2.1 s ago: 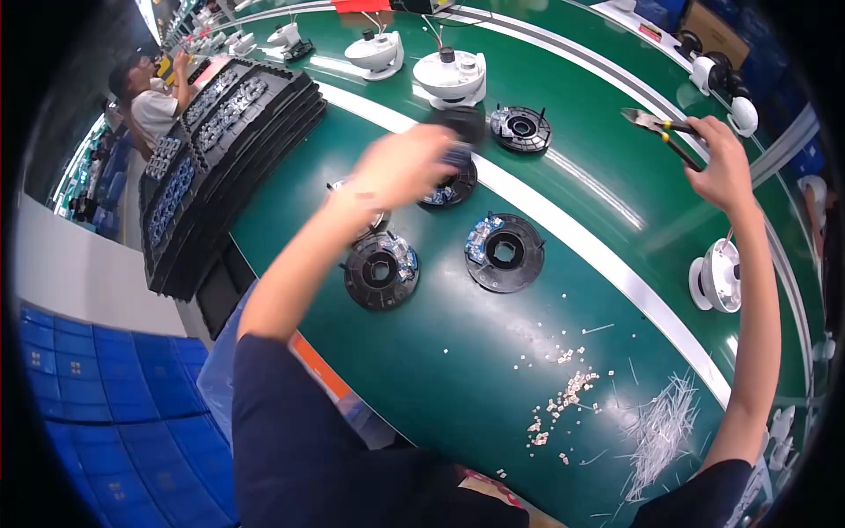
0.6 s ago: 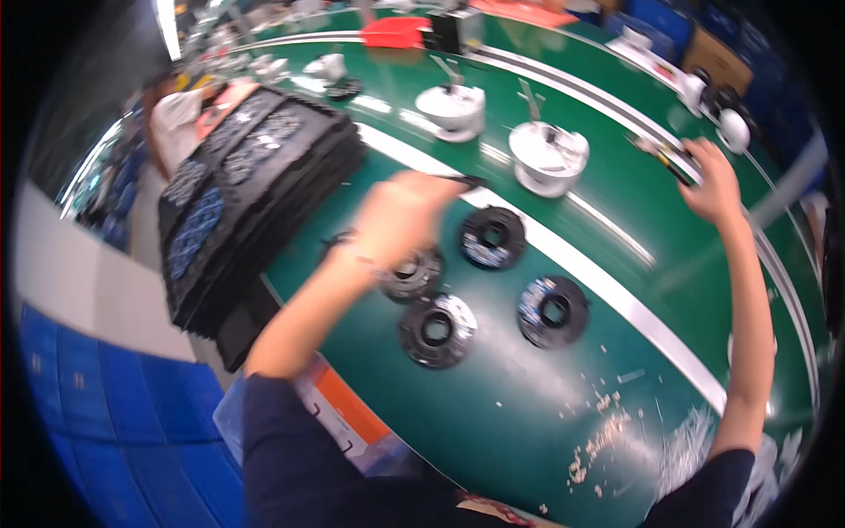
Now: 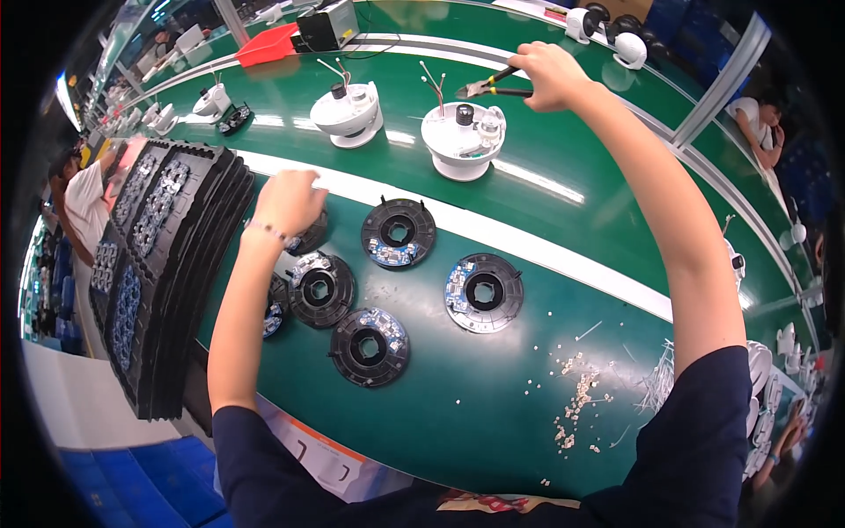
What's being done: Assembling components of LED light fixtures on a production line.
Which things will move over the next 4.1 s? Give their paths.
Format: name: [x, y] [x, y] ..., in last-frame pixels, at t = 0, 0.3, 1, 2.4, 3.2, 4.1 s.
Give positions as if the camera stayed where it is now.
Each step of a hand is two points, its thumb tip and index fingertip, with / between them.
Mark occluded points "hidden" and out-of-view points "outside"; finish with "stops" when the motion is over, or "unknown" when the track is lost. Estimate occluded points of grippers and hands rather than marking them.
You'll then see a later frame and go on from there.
black and yellow cutting pliers: [491, 87] [483, 103] [544, 65] [461, 74] [753, 155] [629, 446]
black disc with circuit board: [302, 230] [295, 214] stops
left hand: [322, 188]/[317, 180] [427, 127]/[424, 123] [546, 169]/[549, 155] [408, 91]/[401, 90] [597, 252]/[636, 213] [526, 375]/[555, 333]
right hand: [534, 91]/[521, 70] [523, 102]/[507, 84] [581, 77]/[569, 56] [499, 66]/[476, 47] [737, 159]/[742, 143] [688, 468]/[702, 468]

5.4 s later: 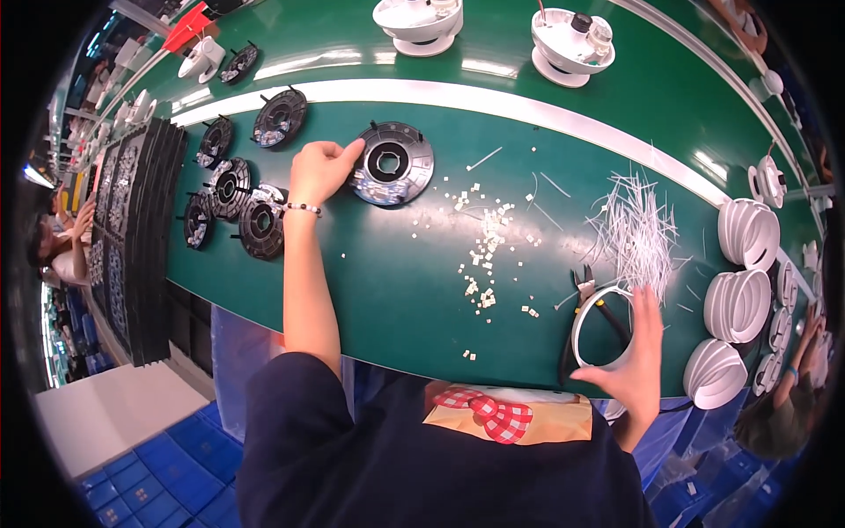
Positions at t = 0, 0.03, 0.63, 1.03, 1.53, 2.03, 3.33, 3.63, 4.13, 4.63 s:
black disc with circuit board: [391, 164] [394, 165] [478, 168] [450, 214] [450, 217] [450, 209] [480, 39] stops
black disc with circuit board: [279, 119] [279, 119] [279, 119] [279, 119] [279, 119] [279, 119] [282, 117] [312, 90] [435, 136] [504, 199]
white plastic ring: [605, 330] [603, 330] [539, 185] [460, 214] [447, 219] [447, 209] [481, 40] stops
white plastic ring: [718, 376] [718, 376] [718, 376] [718, 376] [718, 376] [718, 376] [737, 383] [619, 312] [571, 303] [526, 200]
left hand: [363, 145]/[344, 162] [365, 148]/[349, 168] [462, 204]/[440, 166] [383, 160]/[461, 158] [396, 164]/[467, 169] [400, 183]/[447, 164] [283, 105]/[266, 87] [295, 90]/[292, 81] [411, 148]/[401, 121] [483, 268]/[504, 176]
right hand: [589, 360]/[644, 288] [577, 371]/[632, 288] [508, 247]/[601, 136] [453, 287]/[507, 133] [444, 276]/[469, 148] [428, 259]/[494, 159] [723, 383]/[725, 386] [586, 357]/[593, 356] [554, 354]/[591, 267] [486, 266]/[584, 159]

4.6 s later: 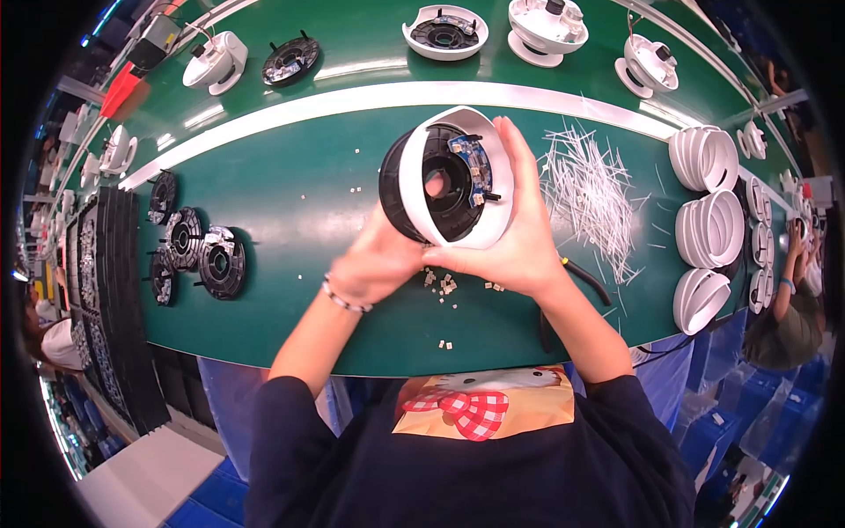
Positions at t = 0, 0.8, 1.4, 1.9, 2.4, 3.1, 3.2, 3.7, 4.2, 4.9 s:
black disc with circuit board: [436, 183] [401, 214] [390, 201] [389, 202] [391, 206] [393, 210] [378, 191] [402, 216] [419, 198] [325, 62]
white plastic ring: [456, 178] [397, 214] [391, 199] [390, 198] [388, 204] [392, 209] [376, 187] [395, 194] [416, 172] [322, 55]
left hand: [423, 255]/[432, 161] [309, 178]/[401, 157] [303, 174]/[387, 148] [295, 164]/[377, 143] [308, 162]/[384, 144] [324, 185]/[383, 161] [301, 169]/[360, 144] [343, 168]/[391, 176] [385, 211]/[353, 161] [320, 65]/[302, 46]
right hand: [432, 253]/[506, 123] [407, 281]/[405, 139] [386, 269]/[426, 128] [386, 274]/[401, 122] [389, 268]/[380, 126] [387, 274]/[405, 143] [383, 265]/[381, 145] [405, 219]/[400, 180] [444, 202]/[448, 151] [556, 228]/[572, 176]

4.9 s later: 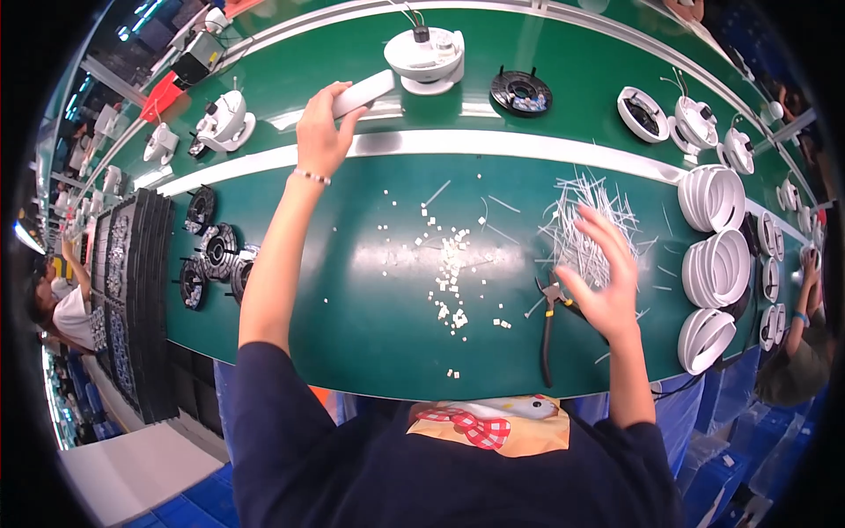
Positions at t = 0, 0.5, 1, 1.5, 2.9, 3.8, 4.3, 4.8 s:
black and yellow cutting pliers: [558, 308] [558, 308] [558, 308] [558, 308] [592, 14] [591, 48] [667, 40] [681, 48]
black disc with circuit board: [366, 102] [355, 77] stops
black disc with circuit board: [520, 92] [520, 92] [520, 92] [520, 92] [520, 92] [520, 92] [520, 92] [677, 141]
white plastic ring: [363, 94] [355, 76] stops
left hand: [362, 107]/[347, 88] [317, 129]/[299, 118] [385, 157]/[382, 147] [472, 140]/[468, 136] [509, 46]/[506, 45] [552, 33]/[550, 34] [639, 136]/[645, 131] [635, 178]/[647, 171]
right hand: [564, 270]/[579, 223] [593, 313]/[608, 288] [608, 319]/[623, 299] [692, 364]/[705, 358] [627, 22]/[615, 2] [622, 47]/[609, 33] [696, 63]/[697, 56] [704, 67]/[702, 44]

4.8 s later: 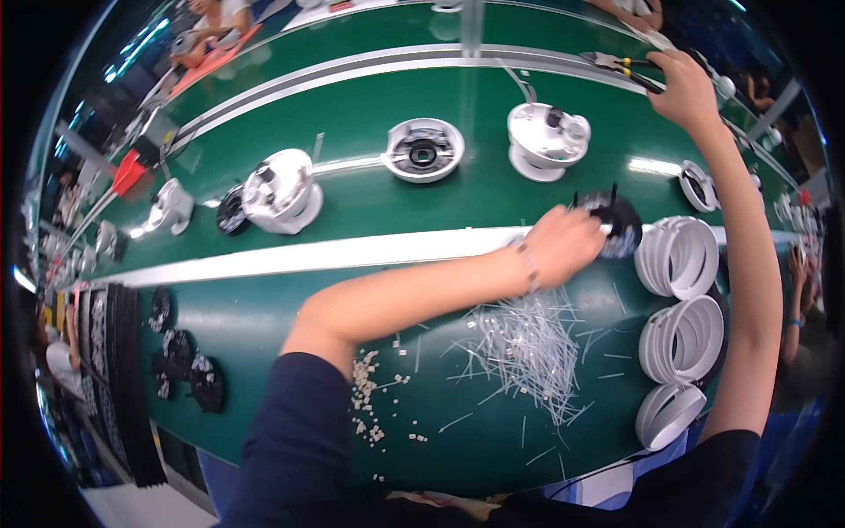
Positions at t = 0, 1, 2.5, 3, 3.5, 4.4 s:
black and yellow cutting pliers: [627, 67] [340, 148] [447, 137] [511, 84] [482, 38] [289, 101]
black disc with circuit board: [609, 224] [213, 356] stops
black disc with circuit board: [234, 211] [234, 211] [234, 211] [234, 211] [325, 198] [195, 298]
left hand: [574, 251]/[590, 240] [301, 128]/[304, 123] [426, 123]/[407, 116] [464, 114]/[466, 118] [342, 177]/[336, 151] [246, 162]/[248, 145]
right hand: [658, 86]/[653, 56] [366, 126]/[364, 115] [488, 141]/[483, 120] [539, 98]/[557, 77] [510, 68]/[533, 32] [309, 95]/[305, 79]

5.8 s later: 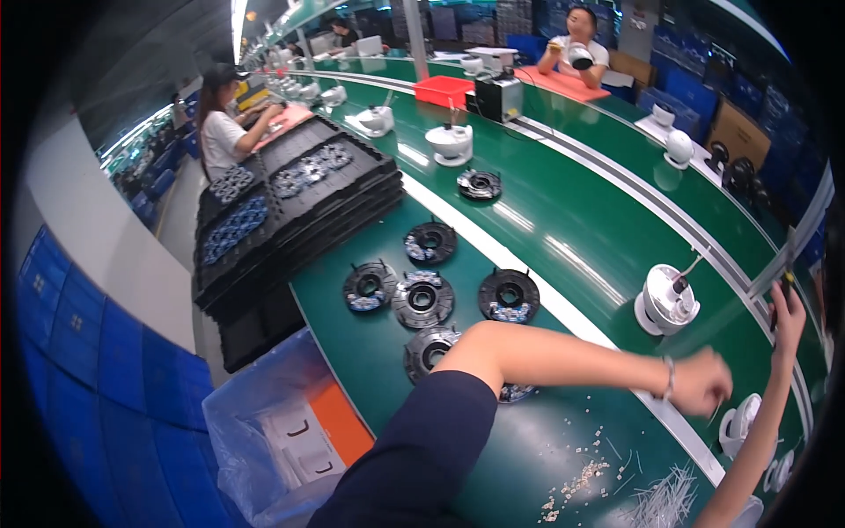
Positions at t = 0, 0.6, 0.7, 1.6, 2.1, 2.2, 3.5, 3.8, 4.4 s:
black and yellow cutting pliers: [786, 280] outside outside outside stops
black disc with circuit board: [512, 389] [512, 389] [512, 389] [512, 389] [512, 389] [523, 378] [646, 491] [627, 490] [613, 489]
white plastic ring: hidden hidden hidden hidden hidden outside [632, 473] [614, 469] [590, 473]
left hand: [709, 404]/[718, 391] [589, 455]/[610, 443] [578, 449]/[600, 439] [587, 410]/[600, 404] [516, 331]/[537, 305] [501, 359]/[527, 334] [617, 453]/[630, 434] [598, 423]/[628, 445] [579, 407]/[622, 445]
right hand: [778, 295]/[777, 290] outside outside outside unknown

